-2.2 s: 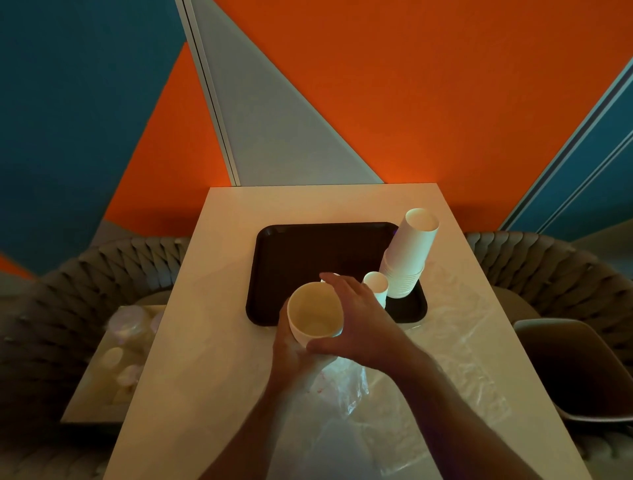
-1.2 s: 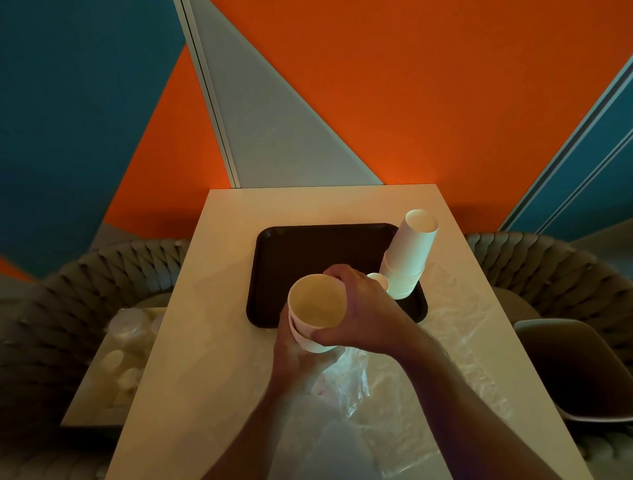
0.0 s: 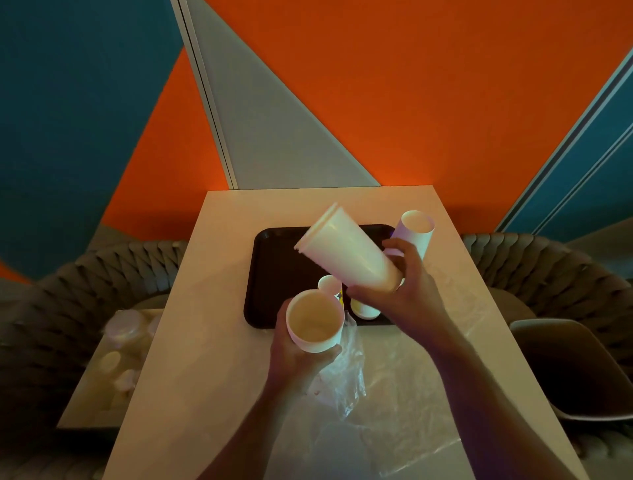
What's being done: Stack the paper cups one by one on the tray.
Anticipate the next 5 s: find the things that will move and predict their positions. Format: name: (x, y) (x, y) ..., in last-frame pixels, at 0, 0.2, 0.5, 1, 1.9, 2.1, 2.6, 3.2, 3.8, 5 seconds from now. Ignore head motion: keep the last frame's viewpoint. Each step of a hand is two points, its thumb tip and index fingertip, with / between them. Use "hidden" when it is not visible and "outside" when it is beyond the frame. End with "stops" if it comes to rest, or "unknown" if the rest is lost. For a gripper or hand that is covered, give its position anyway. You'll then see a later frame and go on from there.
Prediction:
large white paper cup: (348, 252) (377, 240) (428, 224) (428, 213) (412, 233) (412, 233) (412, 233) (412, 233) (412, 233) hidden
large white paper cup: (315, 320) (315, 320) (315, 320) (315, 320) (314, 319) (312, 318) (313, 317) (354, 280) (349, 259) (429, 208)
right hand: (349, 293)/(381, 243) (378, 262)/(417, 227) (410, 240)/(463, 202) (415, 219)/(445, 194) (317, 333)/(327, 278) (304, 354)/(315, 286) (306, 347)/(319, 287) (332, 301)/(359, 246) (344, 299)/(363, 257) (427, 218)/(450, 179)

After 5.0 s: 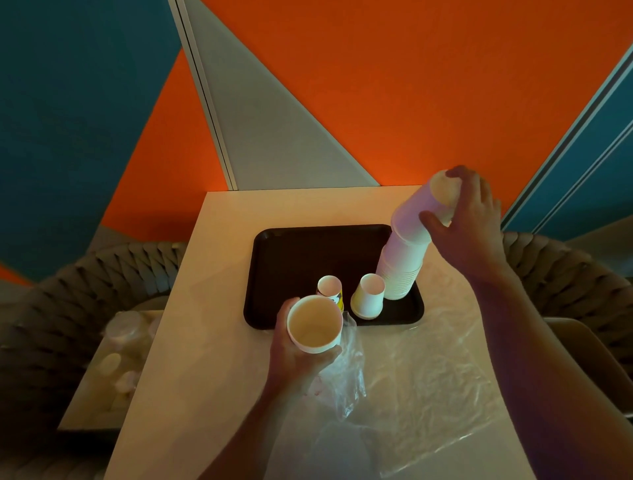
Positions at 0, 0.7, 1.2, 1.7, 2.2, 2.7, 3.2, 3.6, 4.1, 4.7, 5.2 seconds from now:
large white paper cup: (427, 208) (413, 225) (413, 225) (413, 225) (413, 225) (413, 225) hidden hidden hidden hidden hidden
large white paper cup: (315, 324) (313, 323) (307, 321) (304, 320) (333, 272) (347, 280) (404, 246) (425, 245) (432, 224) (434, 201) (410, 218)
clear plastic cup sleeve with red print: (339, 377) (340, 377) (338, 390) (338, 386) (338, 378) stops
left hand: (341, 351)/(309, 301) (341, 350)/(309, 302) (342, 336)/(304, 302) (342, 353)/(306, 304) stops
right hand: (425, 218)/(448, 179) (384, 265)/(390, 224) (299, 354)/(315, 286) (302, 349)/(314, 291) (329, 289)/(354, 229) (325, 321)/(351, 267) (404, 252)/(423, 216) (418, 253)/(428, 216) (408, 254)/(437, 203) (422, 212)/(460, 164) (410, 224)/(420, 203)

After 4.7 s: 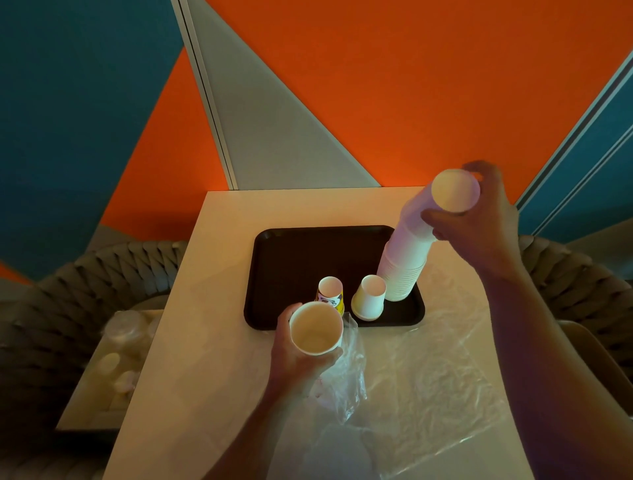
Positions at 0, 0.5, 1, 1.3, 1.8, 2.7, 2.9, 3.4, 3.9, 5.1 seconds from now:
large white paper cup: (440, 203) (415, 219) (419, 222) (419, 222) (419, 222) (419, 222) (419, 222) (419, 222) (419, 222) hidden
large white paper cup: (316, 328) (315, 328) (315, 328) (309, 329) (308, 318) (332, 305) (337, 305) (370, 279) (404, 239) (419, 212)
clear plastic cup sleeve with red print: (340, 379) (340, 379) (340, 384) (337, 396) (339, 389) (339, 391) (339, 391) (340, 383) stops
right hand: (425, 214)/(464, 166) (412, 226)/(423, 205) (325, 319)/(325, 282) (301, 358)/(312, 292) (301, 344)/(312, 289) (311, 344)/(334, 288) (319, 325)/(344, 278) (380, 276)/(386, 247) (412, 246)/(414, 221) (419, 233)/(423, 196)

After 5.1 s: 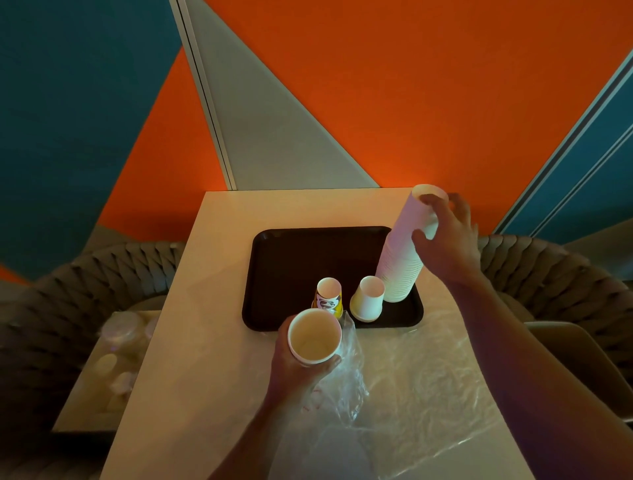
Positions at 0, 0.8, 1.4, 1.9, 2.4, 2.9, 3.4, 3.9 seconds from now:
large white paper cup: (315, 336) (308, 337) (307, 330) (337, 291) (344, 305) (358, 267) (437, 235) (443, 187)
clear plastic cup sleeve with red print: (340, 384) (333, 400) (335, 398) (336, 387) (335, 395) (337, 387) stops
left hand: (339, 363)/(307, 319) (332, 352)/(308, 318) (343, 357)/(307, 314) (338, 364)/(307, 322) stops
right hand: (418, 235)/(422, 197) (297, 364)/(314, 299) (297, 356)/(315, 297) (321, 305)/(346, 241) (321, 352)/(339, 295) (356, 296)/(371, 258) (409, 244)/(462, 205) (427, 194)/(463, 161)

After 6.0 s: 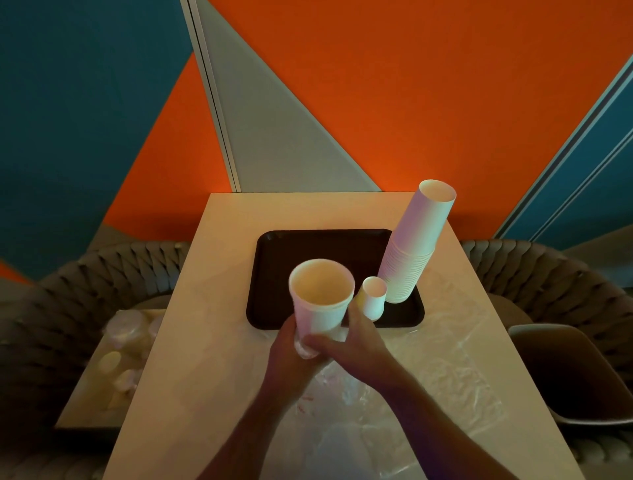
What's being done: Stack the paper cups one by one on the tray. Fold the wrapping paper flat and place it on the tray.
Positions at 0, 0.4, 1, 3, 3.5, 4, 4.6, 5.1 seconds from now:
large white paper cup: (320, 300) (321, 287) (401, 233) (427, 208) stops
clear plastic cup sleeve with red print: hidden hidden (335, 375) (333, 376) (322, 338) (326, 323) (331, 338) (342, 322)
right hand: (304, 340)/(321, 293) (305, 332)/(342, 281) (416, 251)/(430, 210) (423, 215)/(434, 180) (366, 313)/(359, 306) (346, 321)/(351, 299) (391, 304)/(387, 302) (364, 280)/(355, 268)

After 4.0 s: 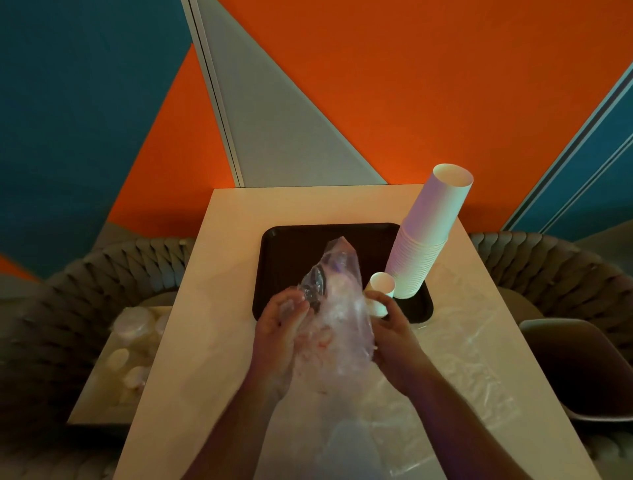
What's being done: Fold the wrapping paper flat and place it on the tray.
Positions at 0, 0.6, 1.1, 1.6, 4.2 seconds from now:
clear plastic cup sleeve with red print: (333, 322) (339, 337) (351, 321) (357, 318) (333, 277)
left hand: (308, 302)/(308, 294) (309, 318)/(320, 315) (351, 272)/(338, 247) (319, 263)/(314, 225) (207, 280)/(211, 228)
right hand: (354, 319)/(359, 297) (400, 302)/(396, 299) (373, 278)/(364, 266) (383, 250)/(391, 223) (479, 266)/(450, 272)

